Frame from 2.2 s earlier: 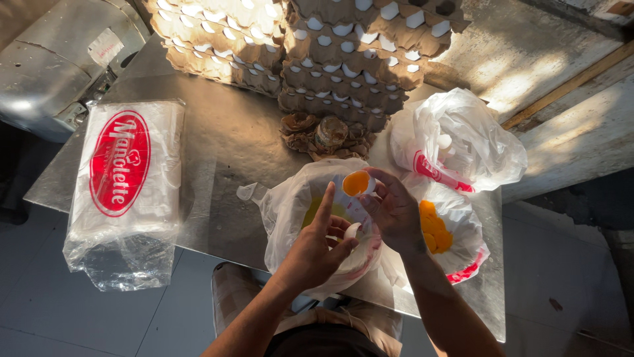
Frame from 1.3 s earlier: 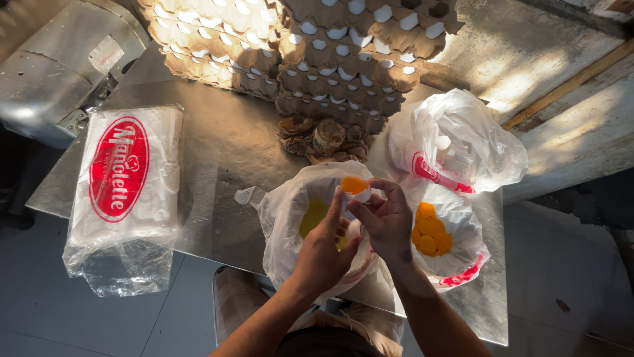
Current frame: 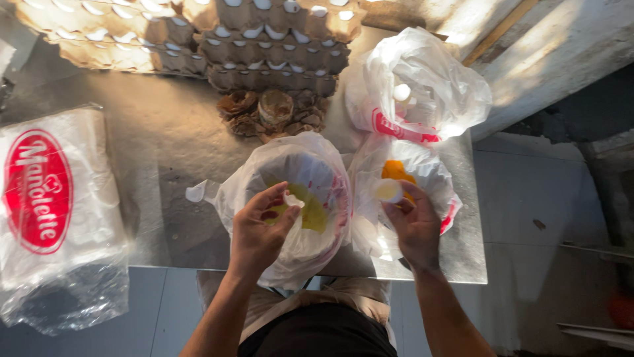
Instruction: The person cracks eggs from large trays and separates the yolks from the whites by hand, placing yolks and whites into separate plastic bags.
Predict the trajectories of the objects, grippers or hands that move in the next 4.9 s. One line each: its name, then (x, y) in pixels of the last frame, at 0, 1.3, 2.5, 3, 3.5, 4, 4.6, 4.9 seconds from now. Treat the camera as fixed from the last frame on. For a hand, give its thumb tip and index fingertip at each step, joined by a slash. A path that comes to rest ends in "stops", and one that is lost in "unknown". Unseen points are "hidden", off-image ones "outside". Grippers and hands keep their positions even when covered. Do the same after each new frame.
white egg: hidden outside (295, 101) (299, 104) (307, 179) (314, 186) (315, 180) (309, 180)
left hand: (297, 209)/(287, 184) (250, 111)/(253, 105) (219, 219)/(190, 203) (216, 216)/(188, 200) (313, 185)/(313, 162) (325, 186)/(317, 176) (309, 177)/(304, 160) (304, 187)/(295, 164)
right hand: (386, 206)/(400, 183) (367, 98)/(365, 78) (290, 104)/(295, 82) (311, 105)/(299, 93) (325, 183)/(314, 169) (320, 195)/(315, 176) (331, 195)/(329, 172) (329, 195)/(327, 171)

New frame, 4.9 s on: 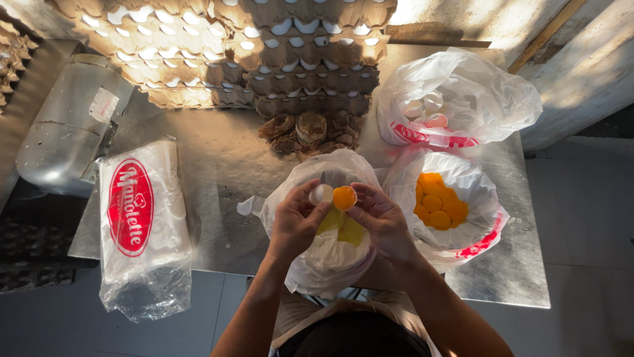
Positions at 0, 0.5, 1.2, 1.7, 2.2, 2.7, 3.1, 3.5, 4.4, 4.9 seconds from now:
white egg: (337, 196) (330, 198) (317, 188) (325, 197) (425, 194) (360, 180) (386, 179) hidden hidden hidden
white egg: outside outside outside outside outside outside outside outside outside (334, 114)
left hand: (328, 203)/(320, 182) (320, 201)/(321, 186) (309, 190)/(312, 179) (314, 194)/(320, 182) (432, 196)/(427, 181) (355, 195)/(368, 179) (391, 190)/(375, 168) (324, 208)/(315, 189) (270, 234)/(260, 223) (263, 240)/(252, 228)
right hand: (354, 209)/(351, 187) (372, 199)/(381, 178) (310, 241)/(338, 192) (331, 241)/(351, 186) (470, 225)/(500, 204) (419, 214)/(445, 184) (398, 191)/(400, 171) (469, 104)/(488, 89) outside (318, 121)/(325, 102)

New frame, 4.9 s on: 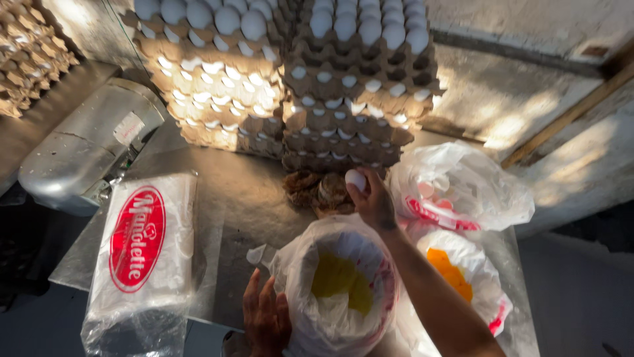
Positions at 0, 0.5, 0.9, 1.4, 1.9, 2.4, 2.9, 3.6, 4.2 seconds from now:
white egg: (356, 180) (360, 198) (371, 264) (377, 261) (371, 260) (370, 260) (356, 262) (353, 259) (370, 258)
left hand: (280, 294)/(271, 279) (279, 285)/(269, 270) (362, 270)/(362, 248) (378, 270)/(374, 255) (364, 253)/(362, 243) (360, 270)/(351, 249) (349, 264)/(351, 250) (346, 261)/(346, 248) (358, 257)/(353, 242)
right hand: (349, 188)/(358, 172) (375, 195)/(358, 194) (382, 265)/(368, 249) (374, 273)/(375, 252) (380, 273)/(376, 250) (381, 273)/(381, 248) (376, 275)/(383, 248) (381, 274)/(389, 253) (375, 276)/(383, 251)

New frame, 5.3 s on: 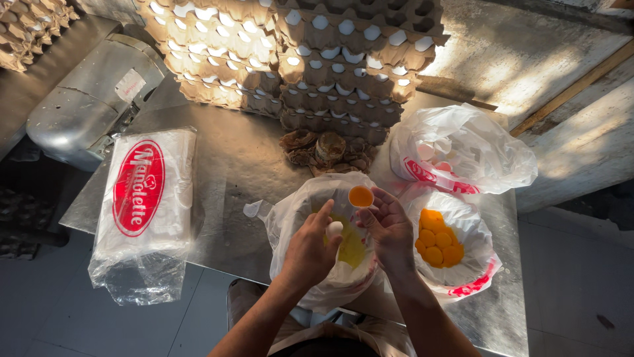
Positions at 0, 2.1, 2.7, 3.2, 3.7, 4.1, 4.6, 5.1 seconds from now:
white egg: hidden hidden (352, 148) (356, 145) (368, 223) (378, 232) (376, 228) (359, 221)
left hand: (340, 240)/(331, 200) (318, 263)/(300, 242) (298, 262)/(282, 237) (297, 257)/(283, 232) (365, 229)/(364, 209) (378, 239)/(374, 225) (382, 231)/(378, 221) (343, 212)/(346, 204)

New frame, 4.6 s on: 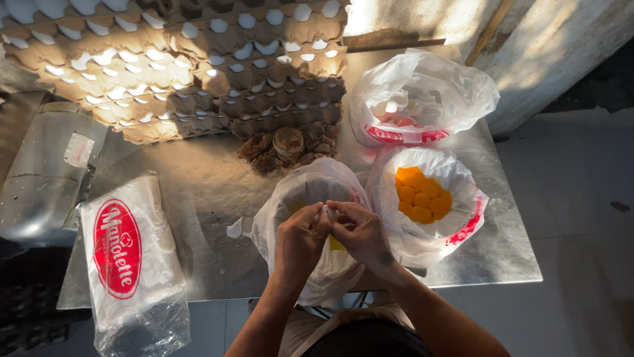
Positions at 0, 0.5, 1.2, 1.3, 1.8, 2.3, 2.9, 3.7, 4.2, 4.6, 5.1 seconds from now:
white egg: (326, 211) (311, 209) (313, 217) (314, 216) (317, 214) (305, 214) (317, 209) (436, 153) hidden hidden hidden
left hand: (327, 214)/(323, 204) (288, 208)/(292, 198) (306, 223)/(307, 209) (306, 222)/(308, 208) (306, 222)/(299, 209) (293, 215)/(297, 204) (305, 209)/(311, 198) (417, 179)/(403, 159) (239, 263)/(220, 250) (251, 267)/(227, 256) (250, 266)/(225, 256)
right hand: (331, 222)/(329, 203) (333, 217)/(325, 195) (331, 218)/(324, 196) (336, 216)/(330, 194) (329, 225)/(329, 199) (332, 226)/(342, 192) (343, 230)/(362, 192) (436, 168)/(443, 151) (356, 241)/(347, 215) (330, 266)/(320, 249) (325, 266)/(317, 251)

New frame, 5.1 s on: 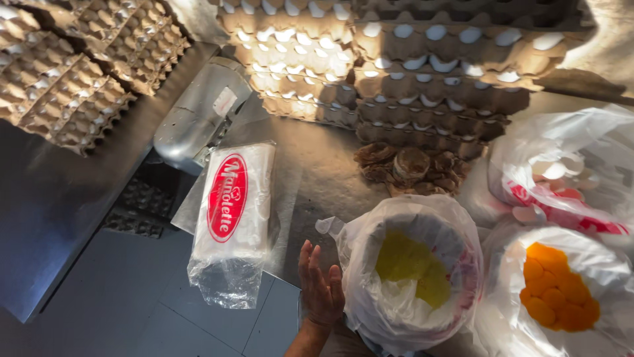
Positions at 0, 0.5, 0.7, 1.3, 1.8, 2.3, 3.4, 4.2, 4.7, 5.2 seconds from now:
white egg: hidden outside outside (461, 133) (433, 159) (433, 244) (442, 259) (442, 244) (427, 239) (439, 244)
left hand: (333, 268)/(316, 249) (335, 269)/(320, 250) (336, 266)/(318, 249) (337, 267)/(320, 250) (335, 267)/(316, 250) (414, 249)/(412, 225) (447, 258)/(446, 249) (422, 241)/(418, 217) (416, 240)/(421, 231) (431, 244)/(422, 230)
right hand: (400, 301)/(396, 281) (598, 56)/(623, 25) outside (459, 140)/(474, 114) (426, 164)/(440, 148) (459, 239)/(438, 228) (447, 273)/(445, 249) (454, 264)/(456, 237) (464, 258)/(481, 240) (441, 263)/(455, 238)

